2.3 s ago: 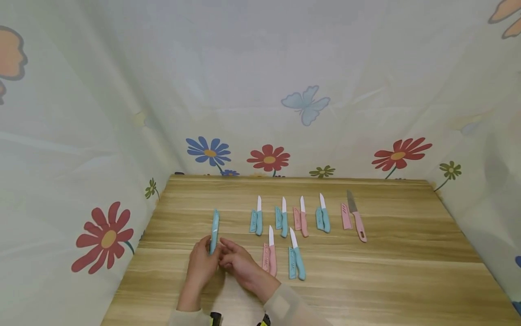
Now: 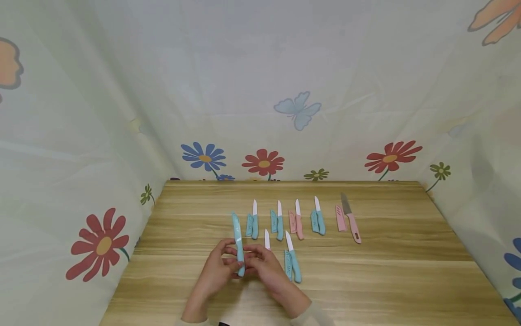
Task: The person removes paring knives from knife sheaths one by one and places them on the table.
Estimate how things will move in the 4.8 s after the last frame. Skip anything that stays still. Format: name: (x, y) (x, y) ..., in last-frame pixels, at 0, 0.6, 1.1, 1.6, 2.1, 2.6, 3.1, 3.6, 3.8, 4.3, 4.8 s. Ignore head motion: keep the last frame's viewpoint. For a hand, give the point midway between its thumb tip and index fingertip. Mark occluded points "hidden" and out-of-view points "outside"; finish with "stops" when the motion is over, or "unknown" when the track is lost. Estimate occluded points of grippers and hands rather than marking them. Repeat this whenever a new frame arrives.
blue-handled paring knife: (239, 250) (258, 252) (266, 254) (276, 254) (286, 258) (293, 260) (296, 262) (296, 262) stops
blue knife sheath: (237, 226) (255, 228) (263, 230) (273, 232) (283, 234) (291, 235) (294, 237) stops
left hand: (246, 249) (262, 252) (270, 253) (279, 253) (289, 256) (296, 259) (298, 261) (299, 262) (299, 262) (299, 264) (296, 243)
right hand: (248, 251) (263, 251) (271, 252) (281, 254) (291, 255) (297, 258) (300, 261) stops

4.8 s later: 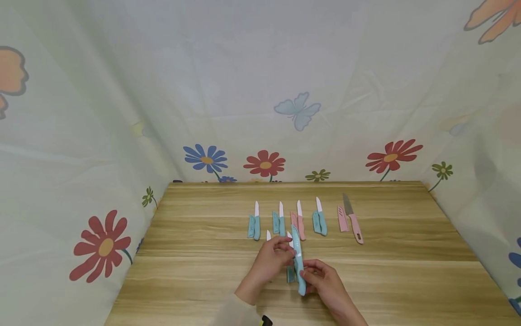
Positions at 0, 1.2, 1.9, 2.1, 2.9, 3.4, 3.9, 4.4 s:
blue-handled paring knife: (300, 265) (299, 268) (298, 269) (299, 270) (301, 276) (301, 280) (306, 284) (315, 277)
left hand: (297, 243) (298, 239) (298, 238) (298, 238) (299, 236) (297, 235) (292, 231) (295, 235)
right hand: (304, 264) (302, 266) (302, 269) (303, 269) (304, 275) (304, 281) (309, 285) (318, 279)

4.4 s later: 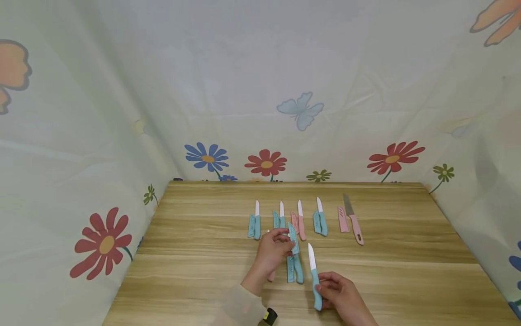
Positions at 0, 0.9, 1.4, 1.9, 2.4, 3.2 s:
blue-handled paring knife: (315, 277) (325, 263) (323, 258) stops
blue knife sheath: (293, 239) (299, 245) (301, 248) (306, 252) (312, 258) (318, 260)
left hand: (296, 235) (301, 241) (304, 243) (309, 247) (314, 256) (318, 256)
right hand: (318, 279) (329, 262) (328, 256) stops

